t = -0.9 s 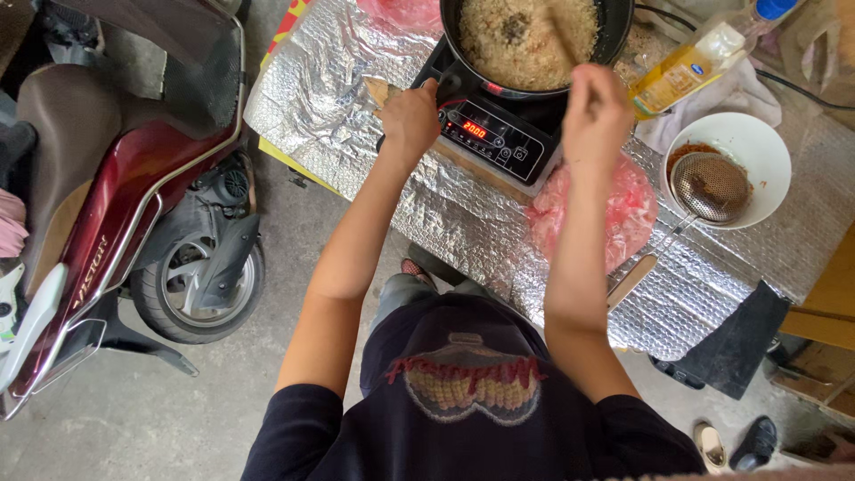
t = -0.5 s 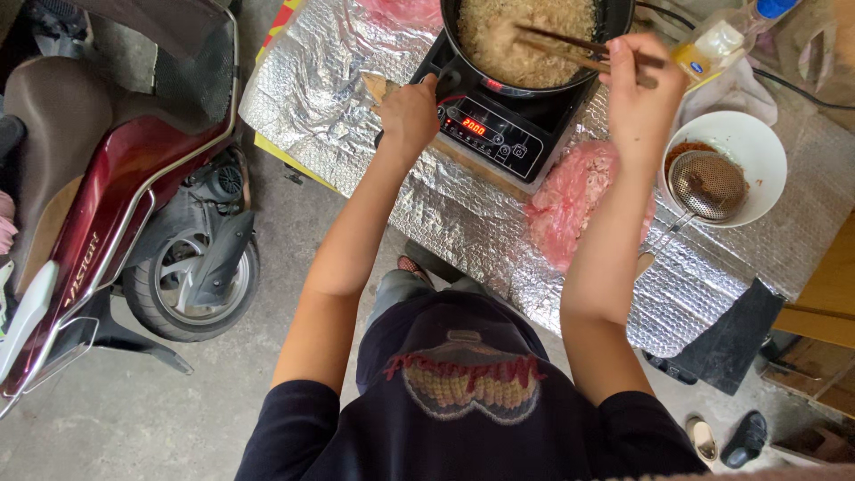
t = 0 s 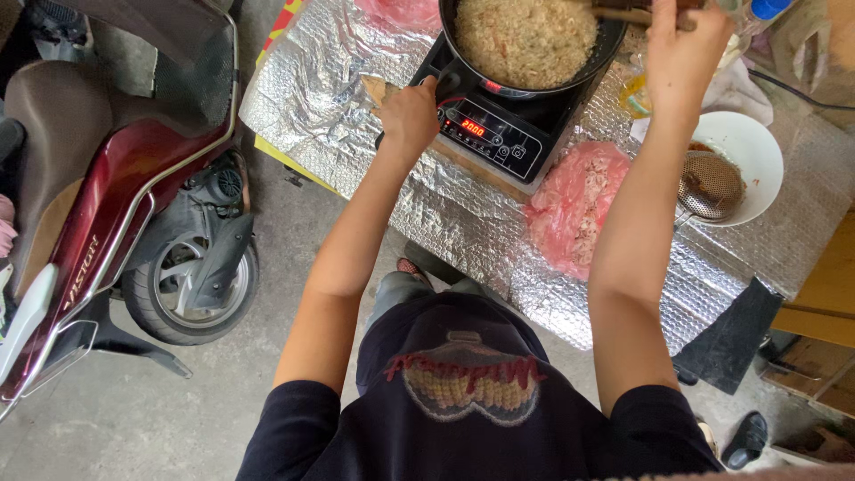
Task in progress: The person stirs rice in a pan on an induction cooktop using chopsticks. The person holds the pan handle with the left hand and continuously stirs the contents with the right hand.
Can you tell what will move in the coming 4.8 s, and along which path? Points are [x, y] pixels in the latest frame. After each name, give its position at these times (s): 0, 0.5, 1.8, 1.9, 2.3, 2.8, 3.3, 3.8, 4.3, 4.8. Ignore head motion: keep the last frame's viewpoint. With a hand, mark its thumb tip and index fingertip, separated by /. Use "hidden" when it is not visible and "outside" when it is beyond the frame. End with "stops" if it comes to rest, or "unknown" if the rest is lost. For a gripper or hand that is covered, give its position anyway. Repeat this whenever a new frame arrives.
pair of long wooden chopsticks: [633, 12] [573, 42] [617, 42] [603, 30] [608, 17] [630, 4] outside [570, 3] outside [647, 2]
right hand: outside/[661, 20] [614, 11]/[605, 17] outside/[641, 8] outside/[627, 3] outside outside outside outside outside outside

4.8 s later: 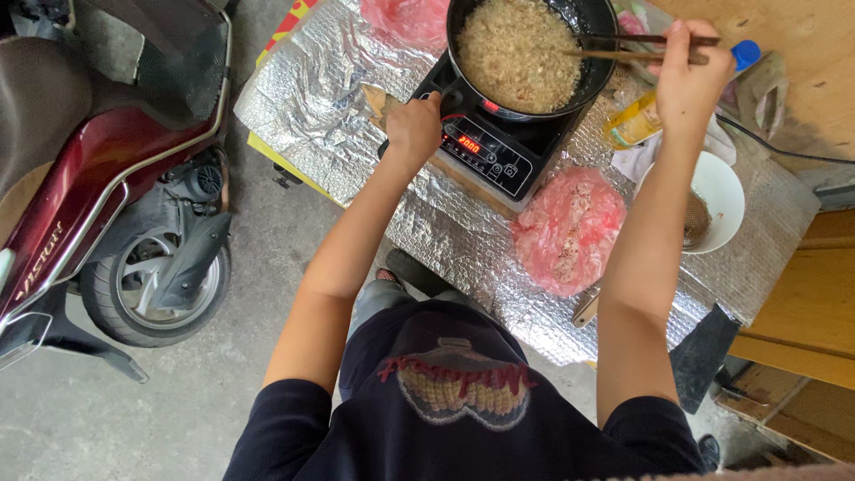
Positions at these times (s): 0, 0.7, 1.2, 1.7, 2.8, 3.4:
pair of long wooden chopsticks: [641, 47] [587, 58] [620, 50] [587, 79] [559, 124] [590, 76]
left hand: [426, 118]/[434, 102] [426, 118]/[431, 107] [427, 119]/[432, 105] [423, 117]/[428, 101] [419, 130]/[416, 118] [412, 114]/[417, 103]
right hand: [678, 26]/[667, 38] [631, 42]/[620, 47] [657, 42]/[649, 47] [627, 44]/[613, 59] [587, 106]/[581, 119] [624, 62]/[615, 66]

